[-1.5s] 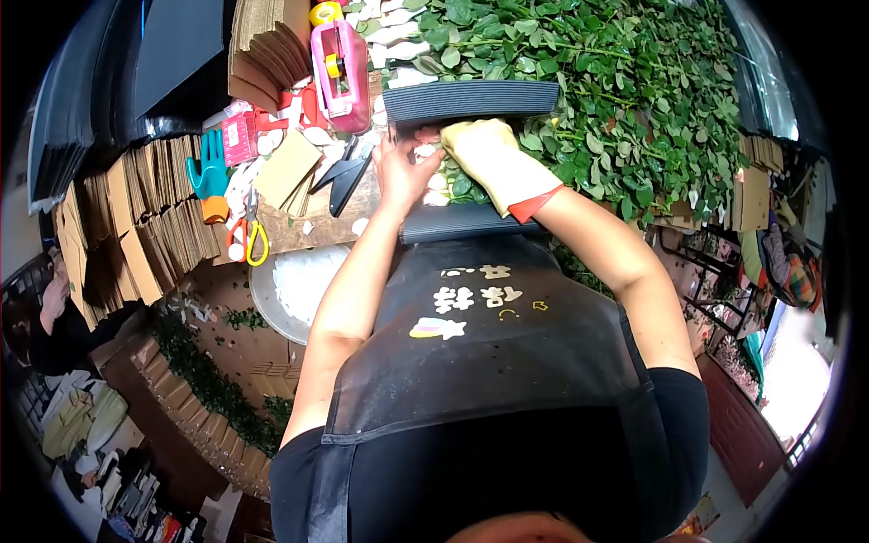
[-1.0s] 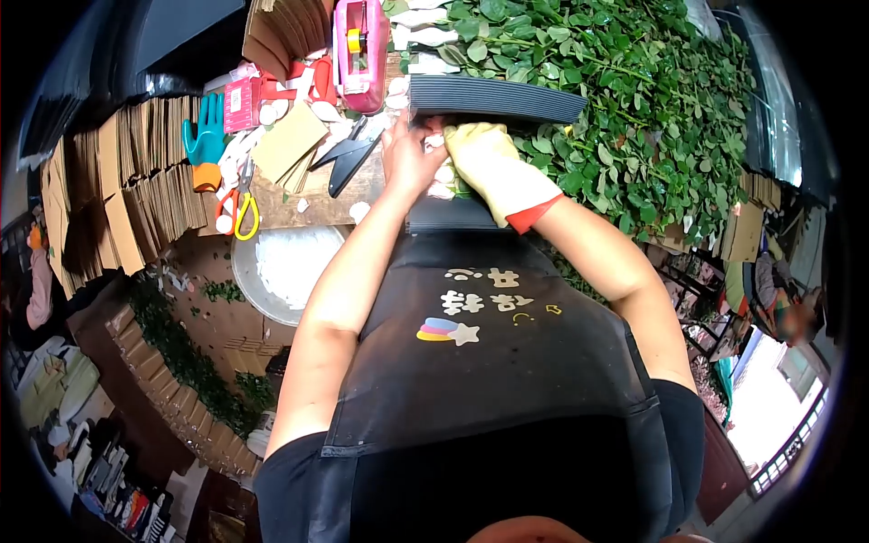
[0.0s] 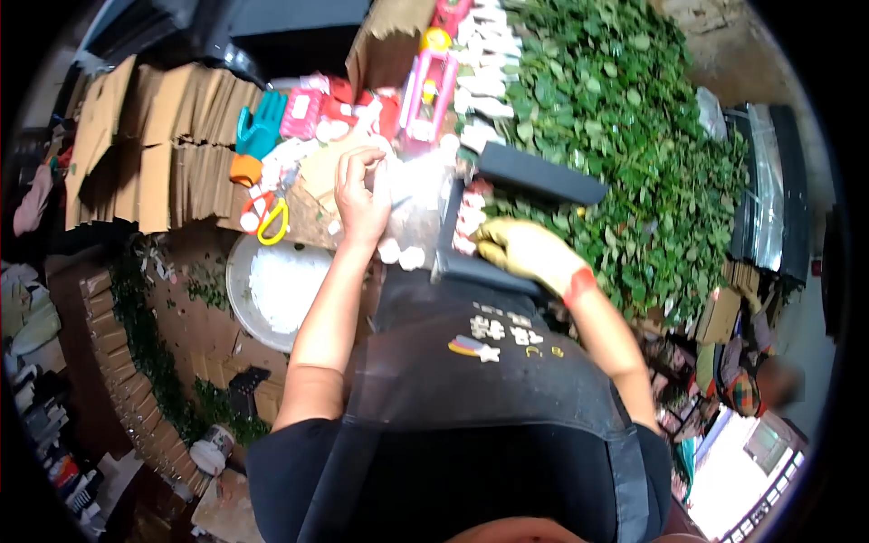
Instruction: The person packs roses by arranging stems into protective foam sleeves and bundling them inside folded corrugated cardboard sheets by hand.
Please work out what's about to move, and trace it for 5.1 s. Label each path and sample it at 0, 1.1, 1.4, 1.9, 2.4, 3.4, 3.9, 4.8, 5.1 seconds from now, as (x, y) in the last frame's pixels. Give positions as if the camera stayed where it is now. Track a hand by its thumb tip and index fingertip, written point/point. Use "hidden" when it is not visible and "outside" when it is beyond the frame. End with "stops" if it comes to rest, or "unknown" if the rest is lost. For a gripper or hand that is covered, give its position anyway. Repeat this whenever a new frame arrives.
black corrugated sheet: (301, 14) outside outside outside (565, 171) (537, 169) (535, 154) (542, 163) (542, 163)
small brown cardboard piece: (323, 167) (323, 167) (323, 167) (323, 167) (323, 167) (323, 167) (328, 170) (483, 219) (484, 217)
left hand: (383, 166)/(379, 157) (311, 28)/(321, 6) outside outside (469, 221)/(456, 224) (492, 238)/(498, 204) (494, 225)/(509, 198) (467, 230)/(475, 203) (478, 226)/(488, 217)
right hand: (484, 247)/(481, 238) (496, 255)/(483, 237) (514, 255)/(504, 240) (537, 237)/(513, 204) (559, 236)/(554, 234) (518, 189)/(524, 158) (359, 177)/(353, 159) (500, 228)/(508, 240) (504, 230)/(512, 245)

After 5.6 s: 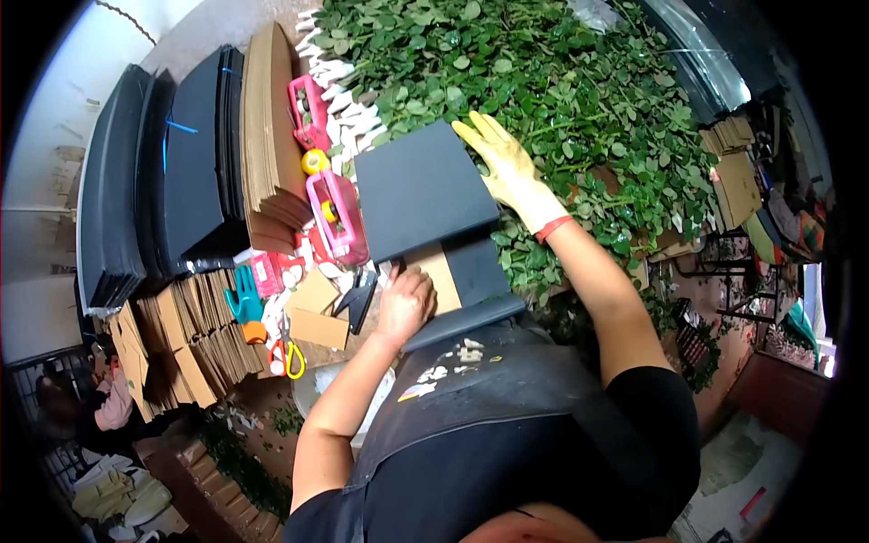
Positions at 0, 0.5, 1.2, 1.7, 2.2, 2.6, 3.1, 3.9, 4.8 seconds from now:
leafy long-stemmed rose: hidden hidden (458, 82) (485, 200) (517, 280) hidden hidden hidden hidden
leafy long-stemmed rose: hidden hidden hidden hidden hidden (434, 75) (445, 147) (505, 279) hidden
left hand: (432, 293)/(431, 282) (430, 291)/(431, 278) (429, 286)/(429, 278) (437, 307)/(426, 273) (439, 315)/(436, 297) stops
right hand: (463, 162)/(458, 124) (477, 104)/(473, 93) (475, 90)/(460, 83) (524, 185)/(496, 177) (560, 234)/(549, 224) (436, 76)/(436, 71) (459, 113)/(433, 106) (523, 279)/(510, 272) (738, 122)/(744, 118)

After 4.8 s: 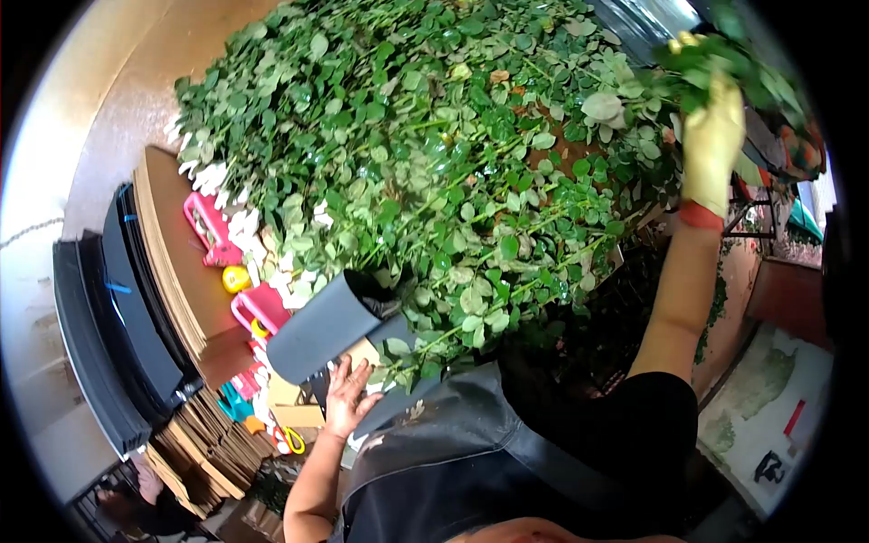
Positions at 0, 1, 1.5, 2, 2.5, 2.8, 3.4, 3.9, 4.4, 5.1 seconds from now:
leafy long-stemmed rose: (693, 75) (424, 347) (435, 327) hidden hidden hidden hidden hidden hidden hidden
leafy long-stemmed rose: hidden hidden hidden (338, 124) (337, 228) (452, 290) hidden hidden hidden hidden
leafy long-stemmed rose: hidden hidden hidden hidden hidden hidden (341, 144) (344, 203) (390, 341) (391, 323)
white foam bud sleeves: hidden hidden hidden hidden hidden hidden (261, 225) (226, 294) (329, 381) (355, 335)
left hand: (382, 397)/(370, 368) (370, 384)/(354, 365) (361, 386)/(350, 375) (361, 374)/(355, 368) (355, 374)/(357, 366) (364, 369)/(337, 352) (367, 372)/(349, 353) (366, 370)/(347, 351) (362, 363)/(344, 350) (330, 370)/(337, 376)
right hand: (695, 79)/(702, 67) (452, 346)/(476, 340) (453, 312)/(457, 296) (362, 136)/(358, 133) (435, 181)/(403, 185) (514, 260)/(498, 262) (363, 135)/(364, 131) (449, 177)/(420, 165) (407, 347)/(392, 334) (368, 339)/(374, 326)

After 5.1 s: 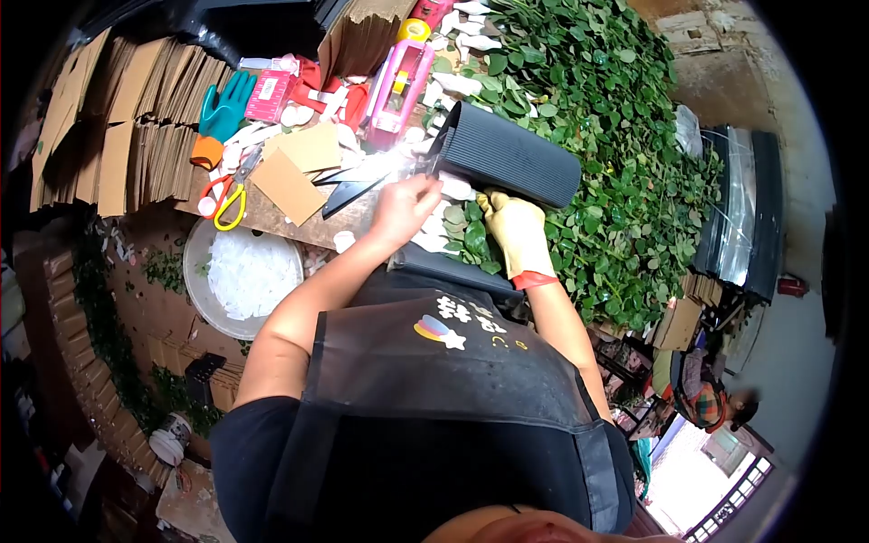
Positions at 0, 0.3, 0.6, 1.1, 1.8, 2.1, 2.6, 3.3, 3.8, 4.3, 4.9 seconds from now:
white foam bud sleeves: (452, 186) (374, 166) (388, 168) (376, 175) (364, 186) (384, 247) (362, 259) (314, 257) hidden hidden hidden
left hand: (438, 186)/(430, 196) (371, 161)/(375, 169) (429, 183)/(410, 194) (364, 164)/(361, 180) (366, 165)/(368, 179) (427, 218)/(411, 227) (397, 231)/(382, 230) (312, 228)/(314, 238) (431, 240)/(407, 184) (436, 235)/(426, 189) (439, 219)/(433, 203)
right hand: (482, 202)/(491, 199) (483, 201)/(492, 203) (474, 203)/(488, 203) (485, 208)/(495, 200) (471, 222)/(481, 219) (465, 230)/(467, 229) (465, 249)/(464, 241) (463, 245)/(459, 243) (455, 252)/(457, 251) (464, 232)/(462, 227) (469, 211)/(473, 195)

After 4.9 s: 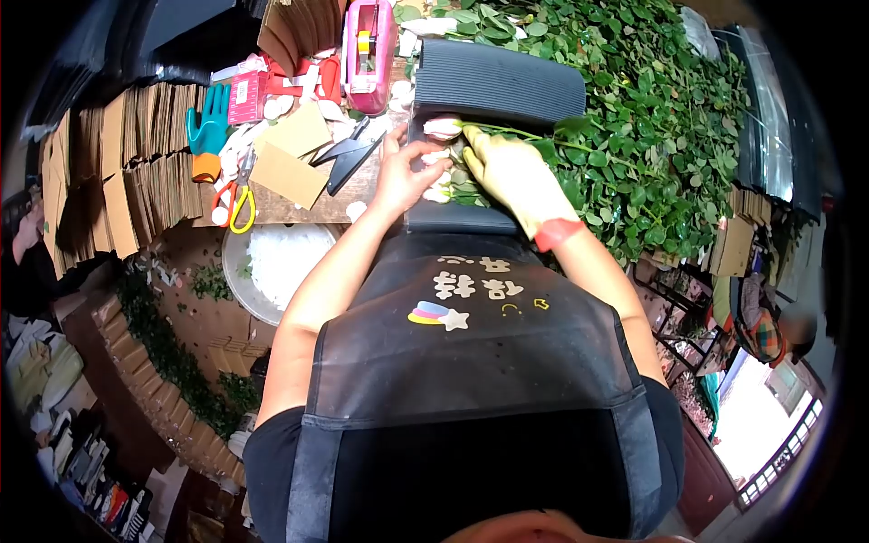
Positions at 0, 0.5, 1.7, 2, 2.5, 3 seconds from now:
black corrugated sheet: (500, 86) (500, 86) (486, 207) (480, 213) (479, 175) (492, 160)
left hand: (446, 168)/(436, 152) (451, 151)/(427, 137) (423, 146)/(426, 128) (475, 196)/(486, 144) (470, 194)/(492, 150) (469, 175)/(495, 148)
right hand: (471, 151)/(473, 133) (480, 143)/(470, 131) (514, 180)/(505, 143) (494, 192)/(488, 155) (464, 229)/(463, 208) (281, 153)/(265, 127)

